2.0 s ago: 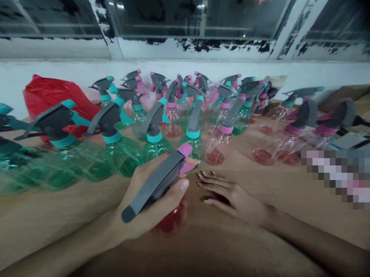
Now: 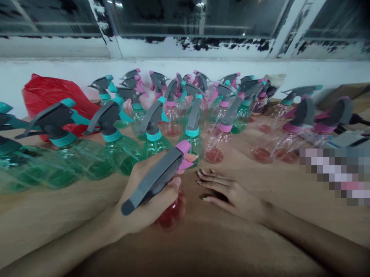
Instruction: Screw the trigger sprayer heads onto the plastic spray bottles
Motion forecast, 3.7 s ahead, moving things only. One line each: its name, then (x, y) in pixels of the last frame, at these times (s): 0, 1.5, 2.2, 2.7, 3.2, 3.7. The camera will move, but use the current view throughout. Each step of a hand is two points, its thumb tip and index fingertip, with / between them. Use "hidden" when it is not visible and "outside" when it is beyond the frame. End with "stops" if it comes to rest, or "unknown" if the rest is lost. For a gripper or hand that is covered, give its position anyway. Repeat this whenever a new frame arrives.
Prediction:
pink spray bottle with grey trigger head: (168, 191) (274, 162) (252, 137) stops
pink spray bottle with grey trigger head: (283, 137) (283, 137) (283, 137) (283, 137) (283, 137) (290, 140)
left hand: (176, 176)/(173, 183) (263, 177)/(259, 151) (230, 182)/(231, 185) (233, 175)/(237, 176) (270, 162)/(272, 156) (272, 168)/(272, 165)
right hand: (207, 203)/(197, 184) (268, 180)/(270, 156) (246, 146)/(268, 112) (255, 145)/(273, 115) (295, 140)/(302, 125) (285, 148)/(292, 134)

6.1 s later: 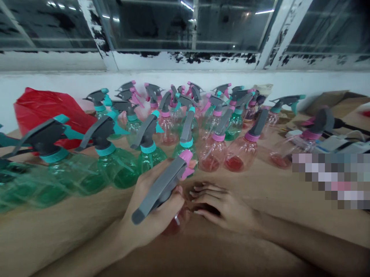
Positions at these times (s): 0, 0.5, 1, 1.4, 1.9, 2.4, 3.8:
right hand: (199, 214)/(192, 207) (200, 214)/(192, 207) (201, 213)/(191, 205) (202, 204)/(195, 193) stops

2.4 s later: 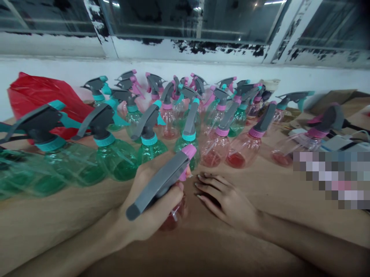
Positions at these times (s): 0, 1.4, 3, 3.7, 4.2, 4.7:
left hand: (180, 182)/(188, 181) (176, 188)/(185, 182) (178, 181)/(176, 184) (179, 181)/(188, 175) unknown

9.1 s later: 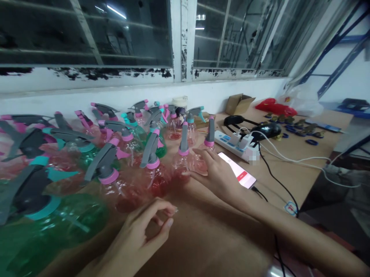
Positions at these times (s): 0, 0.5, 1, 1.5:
pink spray bottle with grey trigger head: (207, 147) (205, 152) (202, 210) outside
left hand: (167, 219)/(174, 216) (178, 219)/(185, 216) (176, 240)/(175, 212) outside
right hand: (189, 170)/(192, 153) (206, 151)/(207, 143) (190, 233)/(191, 198) unknown

